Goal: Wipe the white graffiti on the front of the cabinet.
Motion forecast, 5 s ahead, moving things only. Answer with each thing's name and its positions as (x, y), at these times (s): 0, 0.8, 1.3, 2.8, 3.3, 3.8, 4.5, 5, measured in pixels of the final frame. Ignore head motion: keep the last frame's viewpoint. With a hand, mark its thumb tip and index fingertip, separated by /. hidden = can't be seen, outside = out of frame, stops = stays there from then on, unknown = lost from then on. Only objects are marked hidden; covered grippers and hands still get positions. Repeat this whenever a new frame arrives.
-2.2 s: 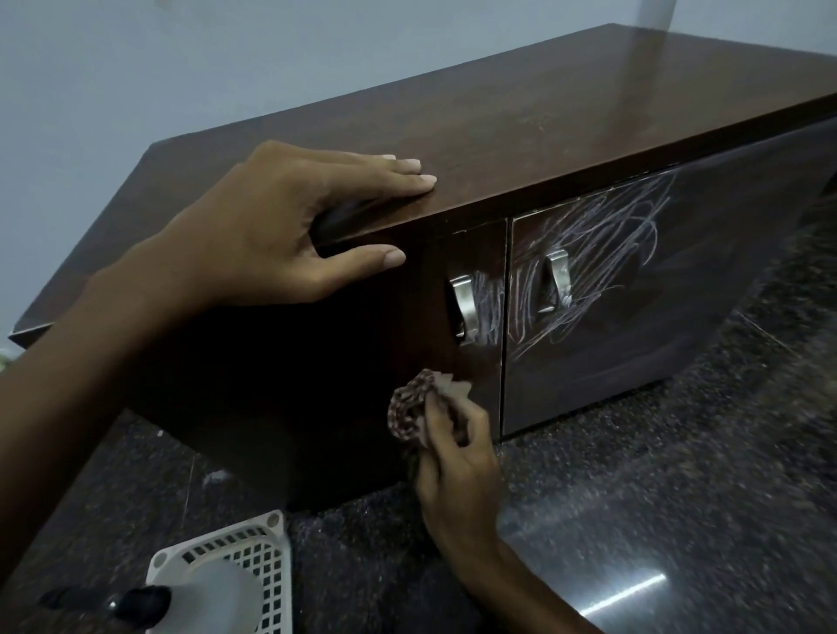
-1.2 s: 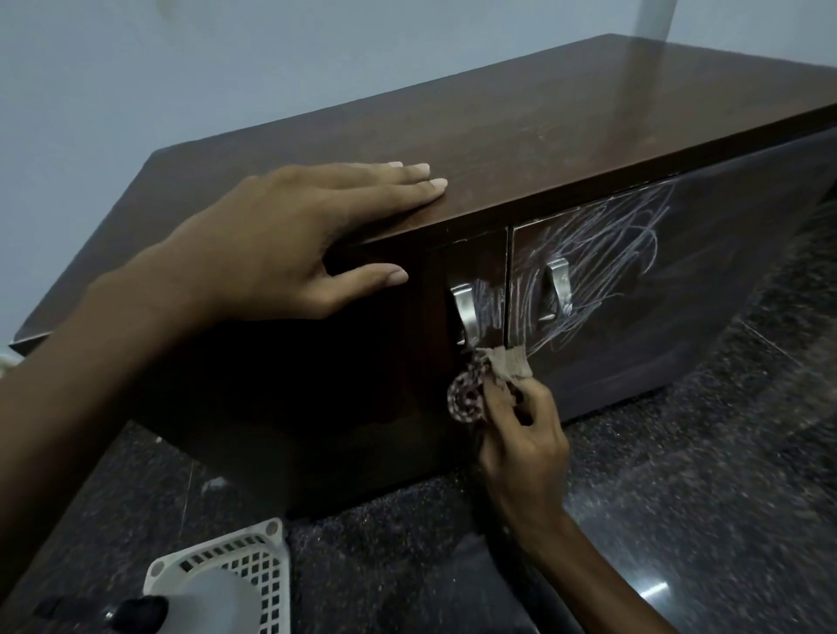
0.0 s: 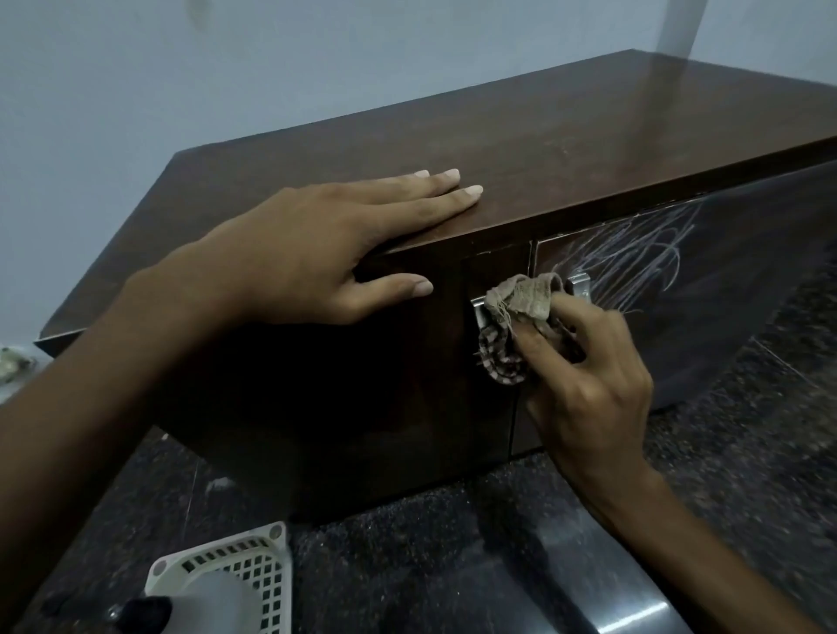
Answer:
brown checkered cloth: (513, 320) (513, 365) (417, 433) (479, 377) (484, 381) (489, 384) (461, 388) (480, 331)
right hand: (543, 324)/(520, 305) (544, 367)/(515, 354) (424, 428)/(445, 378) (491, 378)/(521, 337) unknown

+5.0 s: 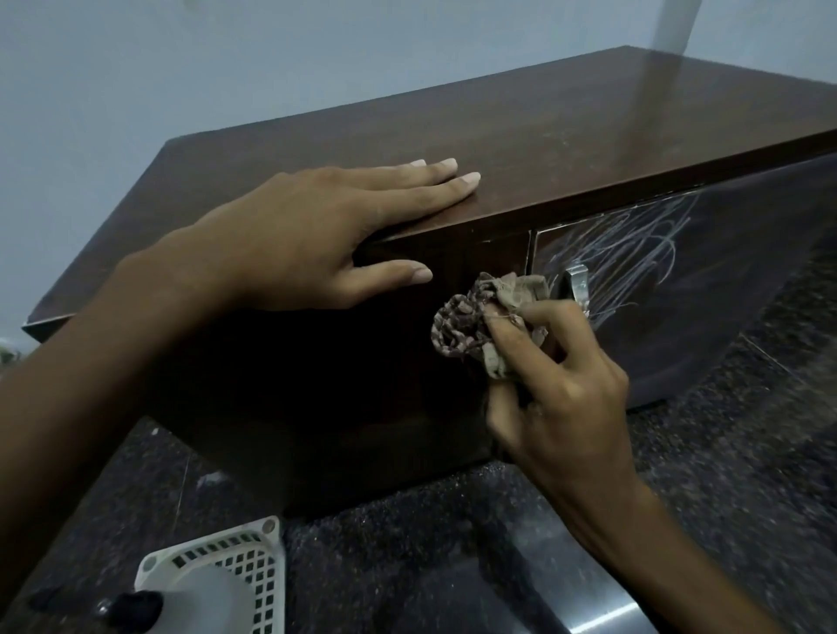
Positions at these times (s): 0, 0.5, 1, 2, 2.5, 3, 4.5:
brown checkered cloth: (479, 322) (480, 328) (515, 330) (505, 375) (531, 357) (512, 404) (681, 243)
left hand: (428, 265)/(480, 166) (428, 264)/(478, 163) (433, 265)/(480, 165) (434, 266)/(483, 163) (501, 240)/(556, 158) (490, 222)/(552, 168) (471, 225)/(555, 170)
right hand: (510, 358)/(497, 314) (518, 357)/(503, 309) (547, 338)/(544, 303) (532, 419)/(510, 372) (557, 359)/(581, 311) (530, 408)/(536, 365) (708, 284)/(702, 237)

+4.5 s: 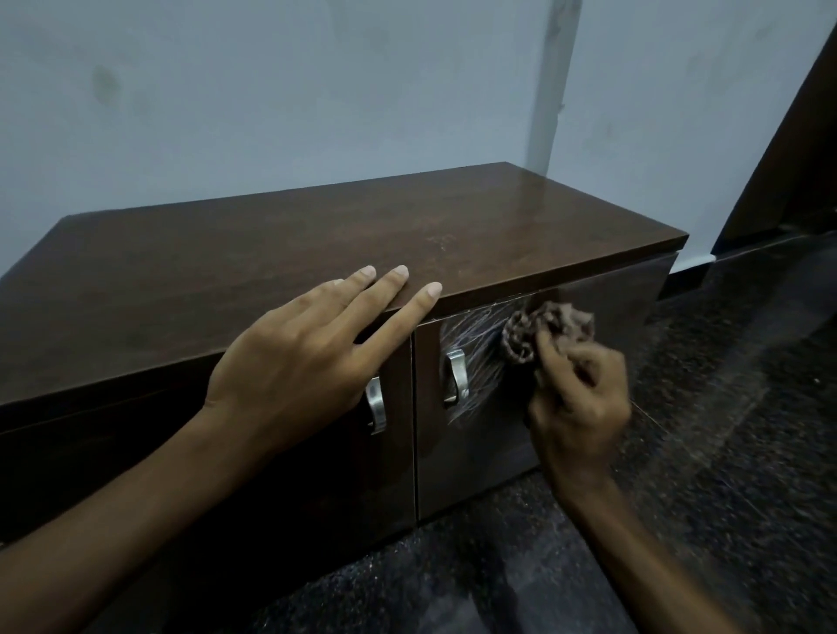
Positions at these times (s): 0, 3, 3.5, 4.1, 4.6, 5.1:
brown checkered cloth: (539, 329) hidden hidden (477, 427) (437, 452) (461, 439)

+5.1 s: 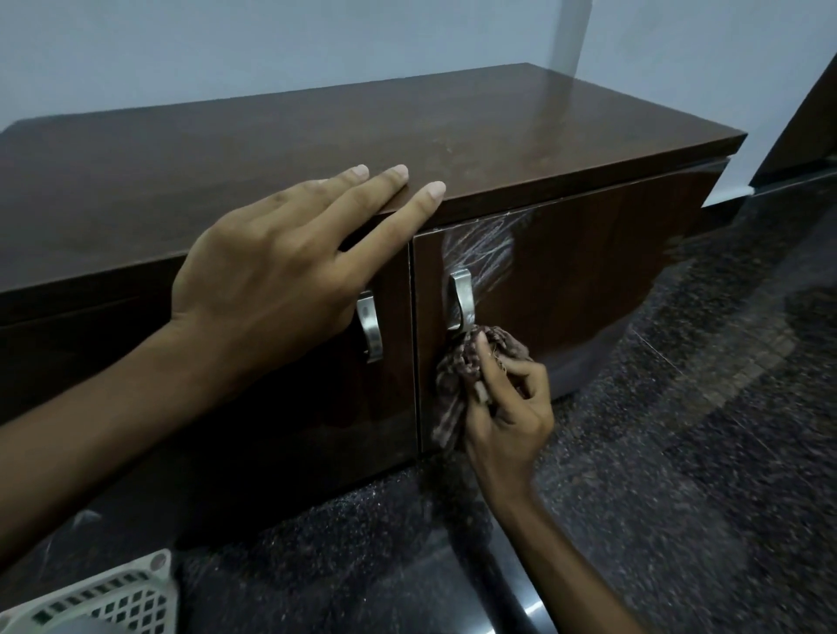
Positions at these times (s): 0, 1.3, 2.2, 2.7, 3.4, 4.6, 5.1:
brown checkered cloth: (466, 370) (516, 277) (530, 252) (522, 243) (523, 257) (477, 353) (485, 311)
left hand: (348, 226)/(425, 172) (345, 221)/(421, 171) (360, 232)/(412, 160) (384, 229)/(428, 173) (426, 234)/(423, 173) (443, 226)/(429, 172) (444, 228)/(433, 172)
right hand: (482, 369)/(493, 335) (521, 292)/(512, 262) (553, 253)/(512, 246) (539, 266)/(534, 223) (502, 292)/(549, 270) (494, 370)/(492, 320) (500, 331)/(496, 288)

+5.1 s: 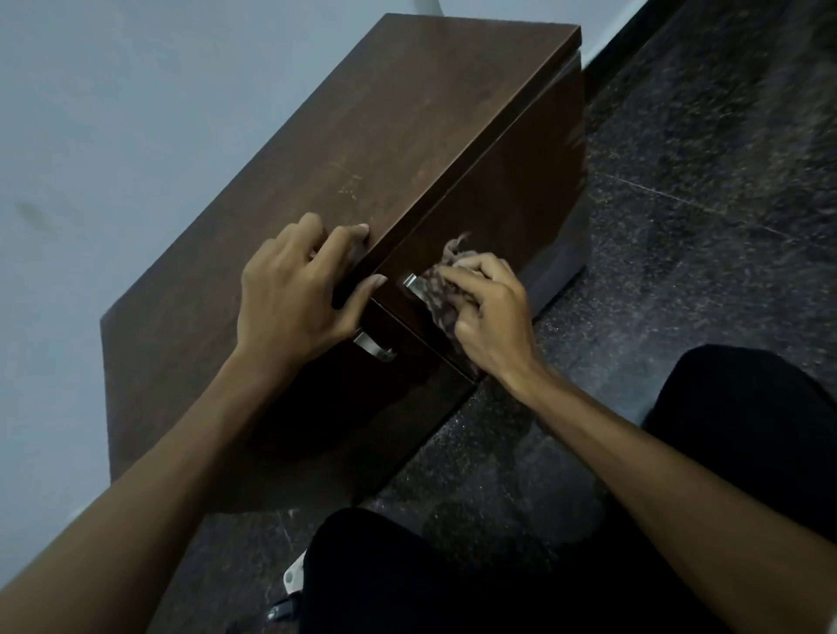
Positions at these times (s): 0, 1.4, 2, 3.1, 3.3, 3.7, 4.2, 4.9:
brown checkered cloth: (445, 288) (388, 349) (400, 352) (423, 314) (442, 325) (425, 292) (447, 319) (468, 331)
right hand: (462, 296)/(444, 266) (403, 321)/(423, 298) (411, 334)/(423, 310) (431, 315)/(440, 279) (452, 322)/(457, 300) (421, 293)/(419, 260) (453, 315)/(453, 287) (475, 318)/(472, 294)

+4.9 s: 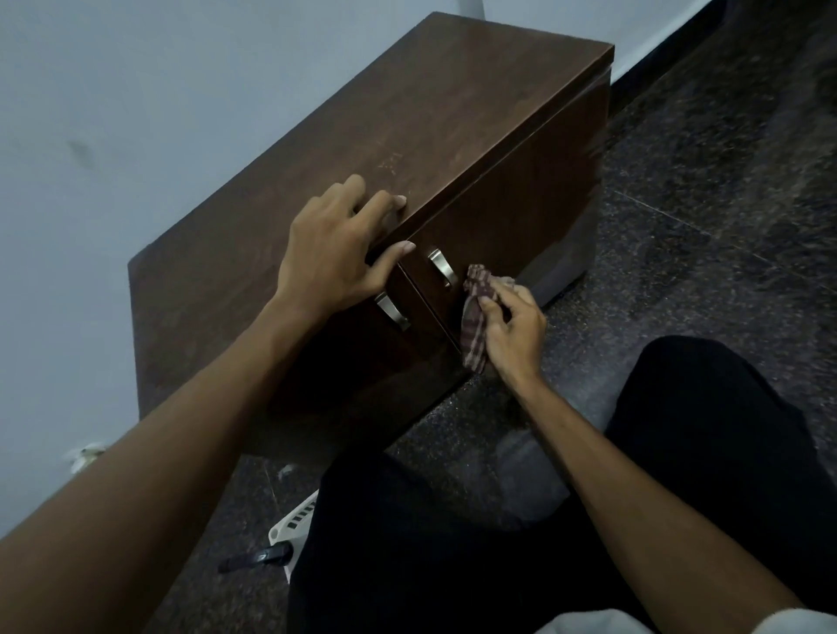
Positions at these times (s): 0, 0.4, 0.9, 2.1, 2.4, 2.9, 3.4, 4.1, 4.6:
brown checkered cloth: (479, 311) (464, 276) (469, 282) (415, 313) (445, 331) (476, 274) (390, 376) (489, 301) (425, 342)
right hand: (486, 299)/(486, 277) (474, 274)/(461, 252) (475, 278)/(456, 261) (424, 301)/(439, 271) (445, 336)/(457, 306) (471, 282)/(491, 255) (381, 374)/(398, 354) (502, 287)/(523, 279) (439, 320)/(451, 314)

